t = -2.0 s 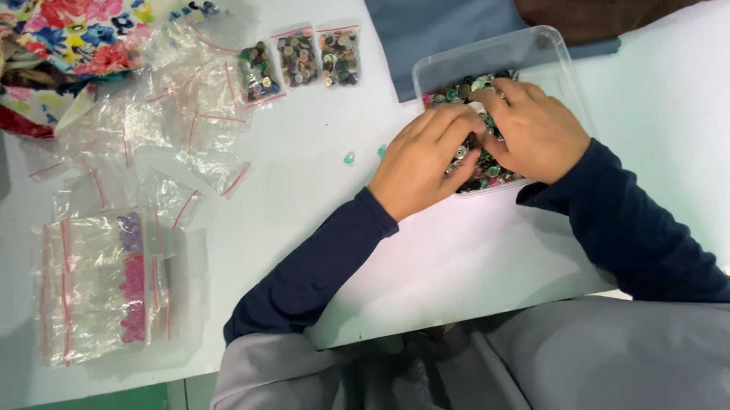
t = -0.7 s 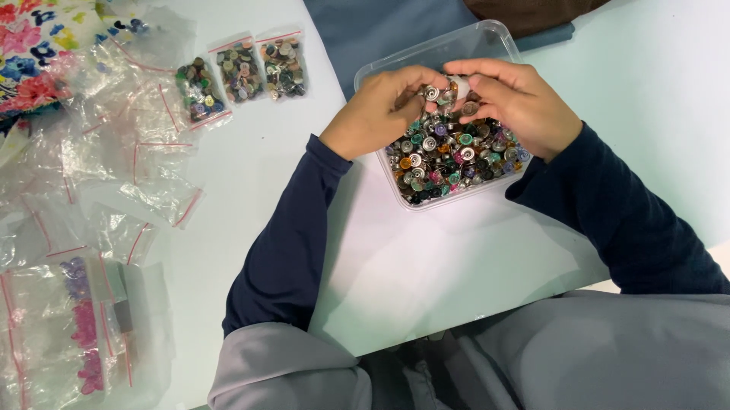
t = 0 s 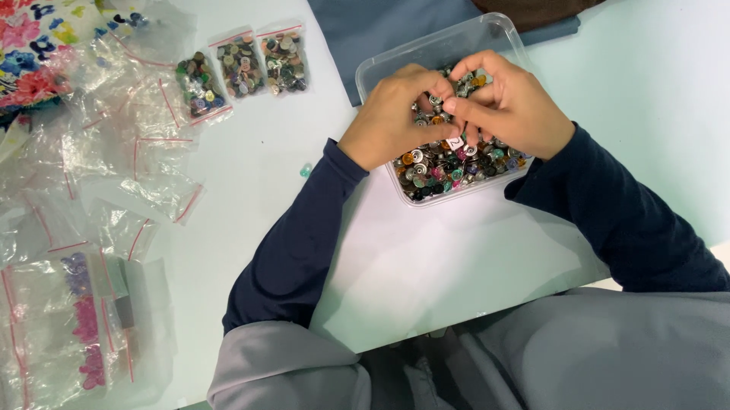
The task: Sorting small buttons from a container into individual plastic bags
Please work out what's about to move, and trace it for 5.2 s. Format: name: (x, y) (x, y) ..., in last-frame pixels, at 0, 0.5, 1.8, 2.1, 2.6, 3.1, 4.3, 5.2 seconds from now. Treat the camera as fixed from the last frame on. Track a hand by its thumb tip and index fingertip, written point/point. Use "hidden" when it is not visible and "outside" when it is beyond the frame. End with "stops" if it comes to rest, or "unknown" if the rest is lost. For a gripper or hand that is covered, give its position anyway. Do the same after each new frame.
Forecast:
translucent teal button: hidden hidden (447, 151) (448, 150) (445, 92) (310, 144) (268, 193) (263, 196)
left hand: (457, 134)/(448, 106) (432, 105)/(443, 97) (437, 98)/(448, 89) (436, 98)/(447, 89) (438, 105)/(436, 92) (315, 146)/(311, 141) (274, 196)/(264, 188) (268, 197)/(257, 189)
right hand: (447, 105)/(451, 84) (478, 108)/(469, 103) (458, 163)/(442, 148) (456, 158)/(443, 148) (449, 114)/(480, 133) (443, 104)/(442, 99) (290, 184)/(291, 172) (302, 181)/(299, 169)

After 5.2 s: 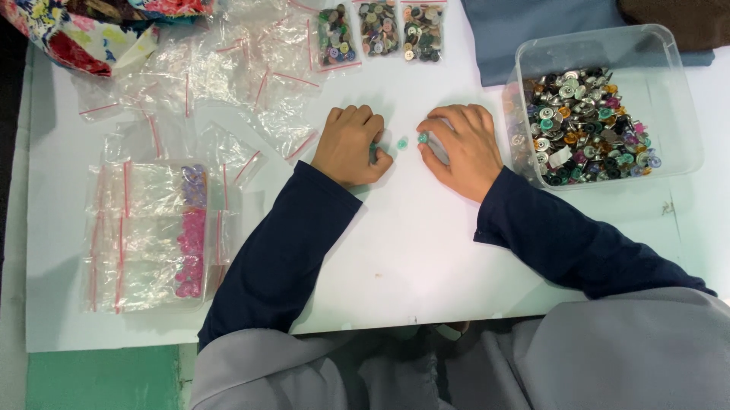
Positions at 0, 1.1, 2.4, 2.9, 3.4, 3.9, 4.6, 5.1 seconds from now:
translucent teal button: (373, 151) hidden (392, 141) stops
left hand: (381, 153)/(375, 142) (401, 146)/(397, 136) (556, 181)/(559, 131) (541, 114)/(545, 112) (572, 84)/(604, 76) (573, 98)/(614, 79) (591, 121)/(597, 100) (585, 107)/(596, 101)
right hand: (421, 143)/(423, 131) (430, 143)/(428, 131) (594, 174)/(576, 140) (583, 119)/(587, 97) (574, 172)/(577, 135) (588, 131)/(585, 110) (576, 142)/(571, 132) (587, 133)/(579, 129)

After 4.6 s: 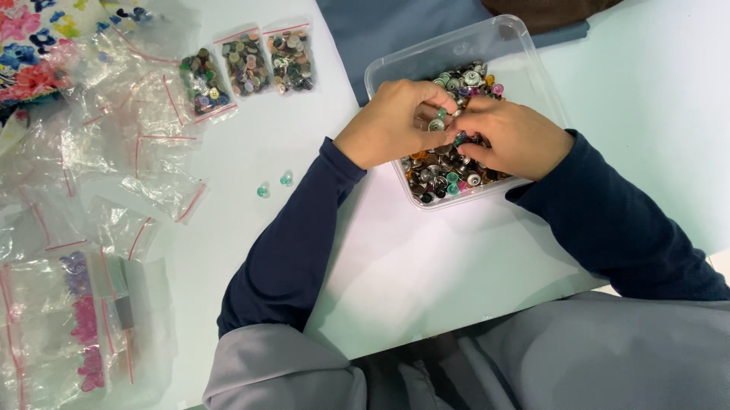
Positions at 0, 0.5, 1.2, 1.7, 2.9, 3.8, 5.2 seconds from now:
translucent teal button: (441, 114) (444, 110) (370, 143) (317, 206) (311, 193) stops
translucent teal button: (461, 139) (465, 130) (478, 99) (324, 223) (334, 185) hidden hidden
left hand: (451, 135)/(453, 112) (443, 122)/(453, 113) (376, 147)/(369, 145) (328, 212)/(303, 210) (308, 201)/(305, 176) (310, 197)/(314, 175) (417, 143)/(419, 136)
right hand: (462, 148)/(457, 137) (469, 137)/(462, 134) (469, 112)/(463, 105) (325, 227)/(317, 220) (337, 190)/(320, 157) (335, 188)/(320, 172) (422, 148)/(422, 128)

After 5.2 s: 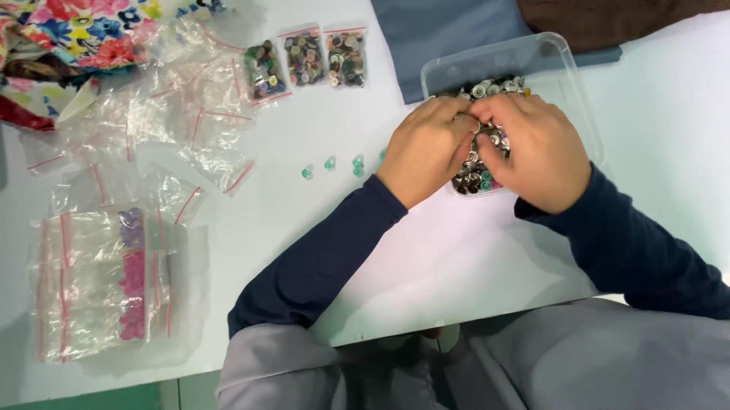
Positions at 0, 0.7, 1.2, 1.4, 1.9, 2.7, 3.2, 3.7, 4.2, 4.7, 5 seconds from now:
translucent teal button: hidden hidden (496, 153) (493, 154) (507, 108) (494, 107) (414, 148) (340, 186) stops
translucent teal button: hidden hidden hidden hidden hidden (377, 147) (300, 196) (306, 189) (308, 182) stops
left hand: (468, 133)/(471, 127) (458, 131)/(461, 137) (458, 127)/(467, 124) (463, 129)/(471, 124) (474, 128)/(481, 105) (383, 148)/(380, 144) (315, 199)/(294, 194) (321, 194)/(299, 164) (308, 192)/(310, 169) (314, 193)/(314, 175) (315, 192)/(313, 175)
right hand: (475, 136)/(478, 117) (486, 182)/(484, 169) (482, 175)/(489, 167) (485, 182)/(487, 168) (499, 108)/(493, 107) (498, 115)/(482, 109) (345, 193)/(345, 188) (324, 196)/(312, 168) (332, 193)/(319, 176) (339, 191)/(317, 176) (335, 187)/(323, 176)

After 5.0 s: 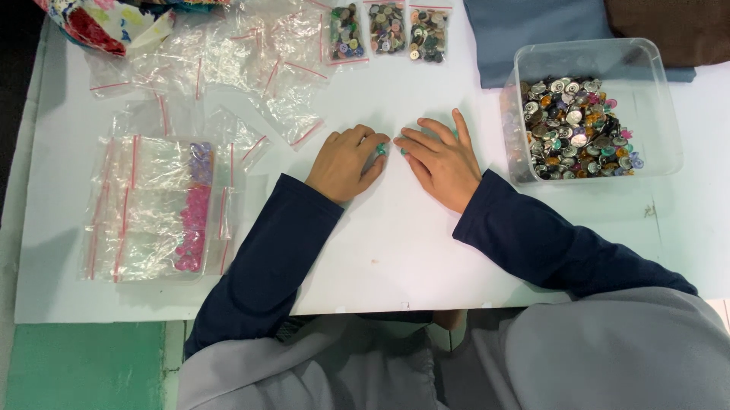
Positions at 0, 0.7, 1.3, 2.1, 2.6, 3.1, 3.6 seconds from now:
left hand: (383, 158)/(384, 140) (382, 156)/(390, 139) (384, 157)/(386, 136) (383, 156)/(385, 136) (429, 177)/(436, 148) (545, 140)/(552, 118) (535, 171)/(540, 108)
right hand: (407, 154)/(396, 142) (407, 154)/(406, 139) (403, 156)/(403, 145) (405, 156)/(405, 144) (437, 191)/(434, 181) (561, 159)/(563, 118) (562, 183)/(567, 126)

